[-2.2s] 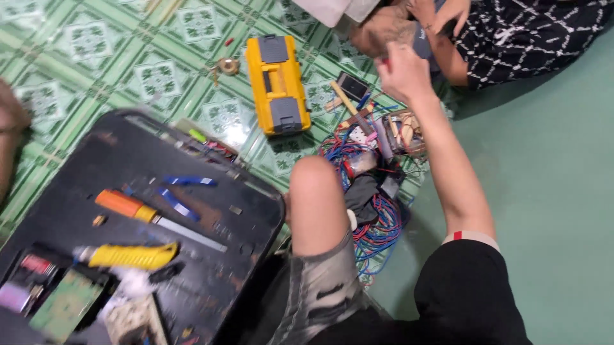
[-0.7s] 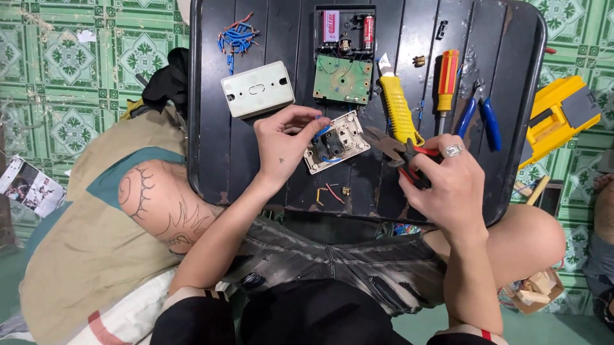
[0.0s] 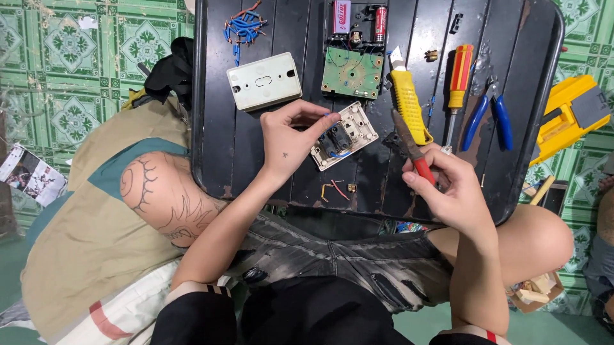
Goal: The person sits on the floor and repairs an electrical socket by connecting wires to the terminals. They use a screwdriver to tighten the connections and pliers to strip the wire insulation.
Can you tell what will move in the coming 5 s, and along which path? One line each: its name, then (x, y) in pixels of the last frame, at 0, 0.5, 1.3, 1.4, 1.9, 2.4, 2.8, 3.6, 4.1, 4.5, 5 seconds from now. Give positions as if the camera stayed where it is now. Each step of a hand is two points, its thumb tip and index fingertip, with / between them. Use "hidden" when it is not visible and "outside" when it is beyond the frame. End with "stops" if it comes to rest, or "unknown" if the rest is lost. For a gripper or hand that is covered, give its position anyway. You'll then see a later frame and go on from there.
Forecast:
red and black handled pliers: (415, 153) (392, 158) (380, 169) (379, 170) (379, 171) (383, 173) (366, 164) (395, 161) (385, 159) (379, 157) (379, 158)
left hand: (336, 115)/(328, 108) (338, 121)/(329, 107) (338, 119)/(333, 114) (338, 119)/(334, 114) (342, 120)/(339, 118) (345, 121)/(342, 120) (340, 122)/(333, 115) (348, 121)/(339, 115) (345, 124)/(339, 119) (342, 124)/(335, 117) (342, 129)/(336, 125)
right hand: (405, 173)/(420, 183) (387, 174)/(394, 187) (381, 167)/(385, 189) (383, 167)/(386, 189) (382, 165)/(384, 187) (384, 167)/(386, 188) (368, 178)/(374, 192) (392, 180)/(404, 180) (383, 181)/(393, 178) (375, 176)/(386, 170) (376, 176)/(385, 171)

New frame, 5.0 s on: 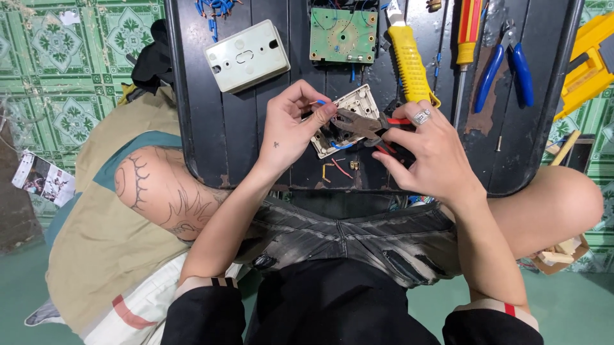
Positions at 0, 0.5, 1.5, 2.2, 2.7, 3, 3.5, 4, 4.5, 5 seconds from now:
red and black handled pliers: (380, 131) (379, 130) (368, 158) (383, 166) (399, 158) (395, 154) (402, 152) (427, 130) (393, 133) (374, 132)
white socket plate with black terminals: (344, 121) (343, 121) (334, 120) (340, 123) (329, 128) (330, 129) (331, 129) (329, 128) (329, 123) (326, 123)
short blue wire: (321, 103) (321, 100) (320, 114) (329, 115) hidden hidden hidden hidden (322, 100) (320, 95)
left hand: (335, 103)/(329, 100) (330, 99)/(328, 97) (331, 117)/(322, 113) (335, 115)/(334, 114) (328, 117)/(326, 107) (330, 117)/(328, 112) (329, 114)/(324, 107) (328, 109)/(328, 104) (326, 105)/(325, 97) (325, 101)/(322, 88)
right hand: (378, 151)/(388, 145) (381, 149)/(387, 142) (366, 177)/(372, 184) (400, 173)/(389, 183) (404, 176)/(397, 179) (397, 175)/(390, 176) (399, 167)/(394, 172) (409, 153)/(424, 150) (390, 144)/(404, 149) (380, 147)/(390, 145)

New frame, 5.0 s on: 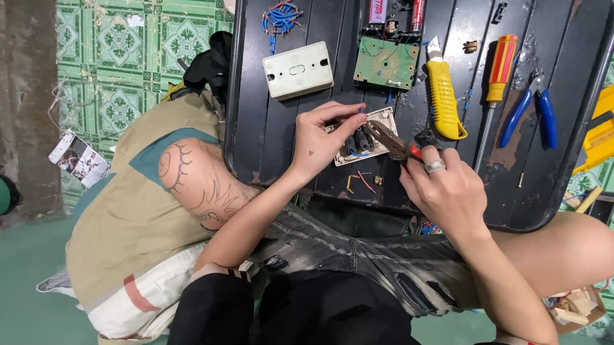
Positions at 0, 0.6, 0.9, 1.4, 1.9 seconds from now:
white socket plate with black terminals: (364, 136) (364, 136) (364, 137) (365, 136) (376, 138)
left hand: (365, 117)/(365, 105) (364, 116)/(364, 104) (364, 117)/(365, 105) (366, 117)/(367, 104) (372, 119)/(377, 114)

